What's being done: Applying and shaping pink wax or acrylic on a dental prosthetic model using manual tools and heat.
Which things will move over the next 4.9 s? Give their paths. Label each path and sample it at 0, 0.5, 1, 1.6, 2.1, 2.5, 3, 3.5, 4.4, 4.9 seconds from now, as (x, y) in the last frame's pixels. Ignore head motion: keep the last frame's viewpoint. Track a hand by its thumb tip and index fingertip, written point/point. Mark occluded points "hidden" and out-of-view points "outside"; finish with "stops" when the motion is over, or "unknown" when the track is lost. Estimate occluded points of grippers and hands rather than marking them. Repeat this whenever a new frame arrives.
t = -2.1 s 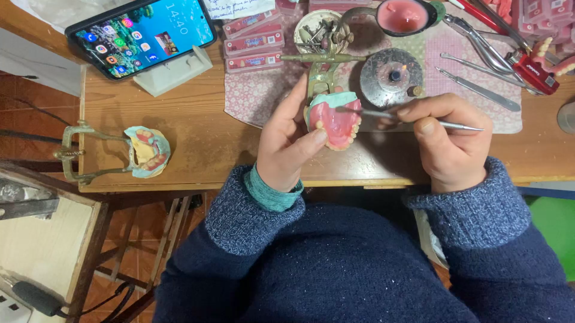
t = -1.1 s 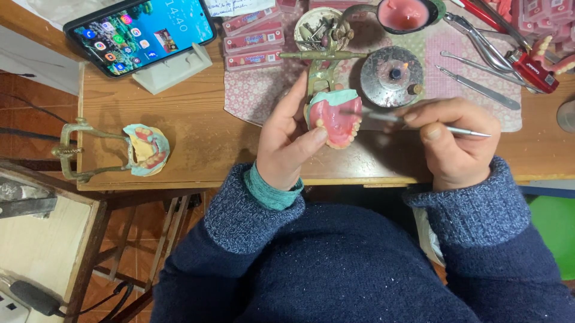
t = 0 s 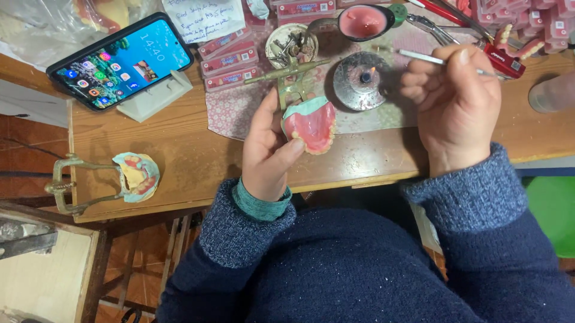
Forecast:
metal wax spatula: (436, 61) (424, 90) (372, 133) (380, 140) (417, 115) (432, 44) (429, 78) (404, 111) (381, 151) (435, 44)
right hand: (466, 52)/(444, 60) (448, 83)/(430, 89) (379, 134)/(370, 133) (385, 140)/(378, 140) (425, 110)/(414, 108) (455, 34)/(433, 42) (456, 67)/(435, 77) (431, 106)/(412, 113) (384, 155)/(378, 149) (460, 37)/(440, 43)

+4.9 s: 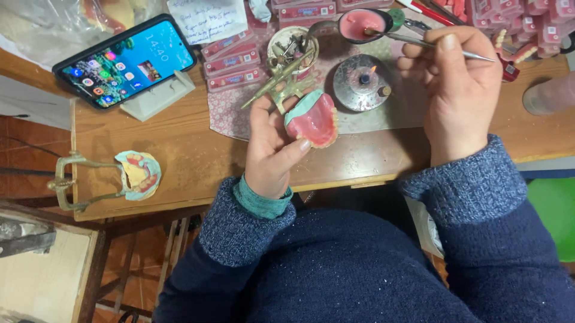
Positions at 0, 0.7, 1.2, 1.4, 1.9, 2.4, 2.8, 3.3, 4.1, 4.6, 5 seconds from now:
upper pink wax denture model on articulator arm: (311, 116) (309, 114) (309, 116) (309, 115) (310, 117) (312, 118) (317, 122) (316, 126) (311, 126) stops
metal wax spatula: (429, 46) (425, 81) (381, 132) (371, 142) (374, 146) (384, 144) (387, 132) (392, 131) (418, 91) (420, 93) (421, 94)
left hand: (306, 143)/(282, 83) (305, 142)/(278, 81) (306, 144)/(277, 85) (307, 144)/(277, 86) (307, 144)/(278, 85) (308, 146)/(282, 85) (310, 147)/(286, 86) (309, 147)/(284, 84) (297, 137)/(302, 98) (298, 139)/(297, 104) (297, 141)/(297, 104)
right hand: (453, 39)/(434, 45) (448, 72)/(429, 80) (406, 130)/(392, 132) (383, 143)/(372, 143) (382, 151)/(376, 144) (392, 145)/(384, 141) (400, 140)/(391, 136) (406, 136)/(396, 136) (429, 81)/(418, 90) (432, 84)/(417, 90) (433, 85)/(418, 92)

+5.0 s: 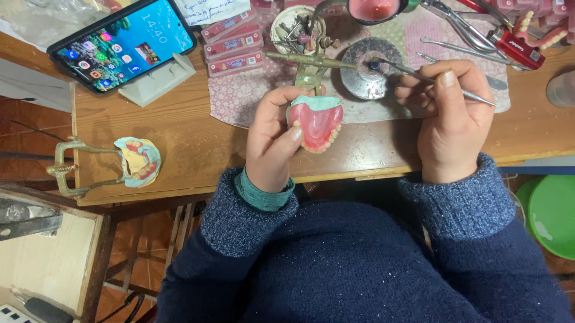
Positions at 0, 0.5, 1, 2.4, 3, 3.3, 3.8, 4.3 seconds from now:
metal wax spatula: (434, 82) (432, 84) (432, 84) (399, 143) (383, 150) (380, 155) (375, 158) (397, 141)
left hand: (299, 130)/(300, 91) (298, 132)/(300, 99) (300, 133)/(301, 95) (309, 137)/(309, 100) (310, 136)/(310, 98) (307, 135)/(302, 100) (307, 136)/(297, 101) (309, 140)/(298, 97)
right hand: (448, 72)/(430, 79) (445, 76)/(431, 80) (442, 75)/(430, 81) (393, 149)/(382, 143) (387, 148)/(378, 143) (378, 160)/(371, 150) (375, 164)/(369, 150) (377, 154)/(374, 141)

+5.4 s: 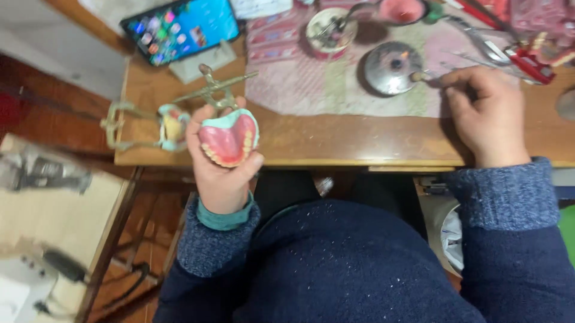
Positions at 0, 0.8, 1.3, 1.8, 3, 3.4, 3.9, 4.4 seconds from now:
upper pink wax denture model on articulator arm: (227, 135) outside (37, 284) (73, 261) (128, 175) (254, 148) (290, 161) (291, 167)
lower dental cast on articulator frame: (171, 127) (171, 127) (171, 127) (171, 127) (246, 192) (315, 232) (325, 229) (332, 233)
metal wax spatula: (454, 87) (412, 101) stops
left hand: (261, 155)/(212, 113) outside (62, 299)/(62, 260) (36, 304)/(78, 246) (68, 195)/(136, 139) (194, 167)/(272, 110) (238, 179)/(313, 125) (256, 194)/(300, 130)
right hand: (449, 95)/(445, 88) (253, 186)/(237, 144) unknown

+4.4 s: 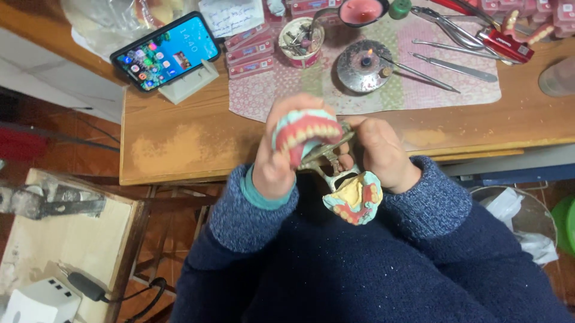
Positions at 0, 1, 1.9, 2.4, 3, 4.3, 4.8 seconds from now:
upper pink wax denture model on articulator arm: (306, 135) (311, 128) (299, 109) (180, 131) (253, 112) (318, 117) (310, 124)
lower dental cast on articulator frame: (353, 196) (342, 156) (313, 138) (194, 159) (264, 140) (325, 146) (324, 150)
translucent alcohol torch bottle: (559, 77) (559, 77) (559, 77) (559, 77) (559, 77) (378, 132) (377, 134)
left hand: (275, 158)/(312, 103) (307, 154)/(306, 87) (316, 149)/(276, 92) (241, 160)/(141, 128) (286, 153)/(229, 100) (325, 154)/(307, 99) (328, 156)/(297, 108)
right hand: (374, 124)/(336, 145) (364, 181)/(337, 126) (362, 156)/(372, 120) (296, 179)/(292, 135) outside (362, 161)/(377, 114) (368, 159)/(381, 116)

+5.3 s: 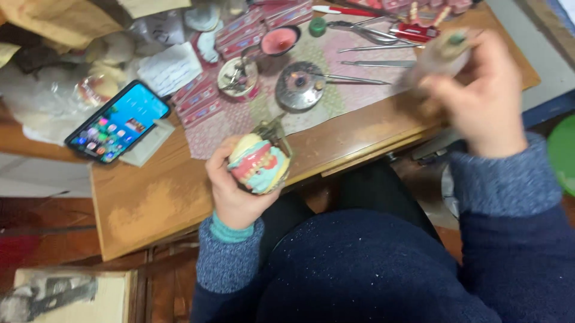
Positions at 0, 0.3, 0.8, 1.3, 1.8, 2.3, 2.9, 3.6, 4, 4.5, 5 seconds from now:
translucent alcohol torch bottle: (440, 61) (502, 34) (497, 33) hidden hidden hidden hidden hidden hidden hidden hidden
long double-ended metal wax carver: (377, 48) (377, 48) (377, 48) (417, 37) (338, 122) (349, 118) (346, 116) (345, 122) (344, 121) (346, 127) (340, 133)
left hand: (285, 181)/(233, 147) (281, 175)/(227, 139) (283, 188)/(229, 142) (282, 194)/(235, 142) (288, 195)/(243, 140) (289, 196)/(243, 141) (289, 197)/(245, 142) (288, 196)/(243, 140) stops
right hand: (425, 83)/(440, 49) (489, 49)/(513, 16) (406, 44)/(403, 46) (416, 59)/(410, 53) (297, 143)/(308, 133) (299, 140)/(315, 131) (298, 141)/(310, 126) (297, 143)/(312, 131) (296, 147)/(310, 132) (296, 147)/(310, 132) (294, 152)/(307, 138)

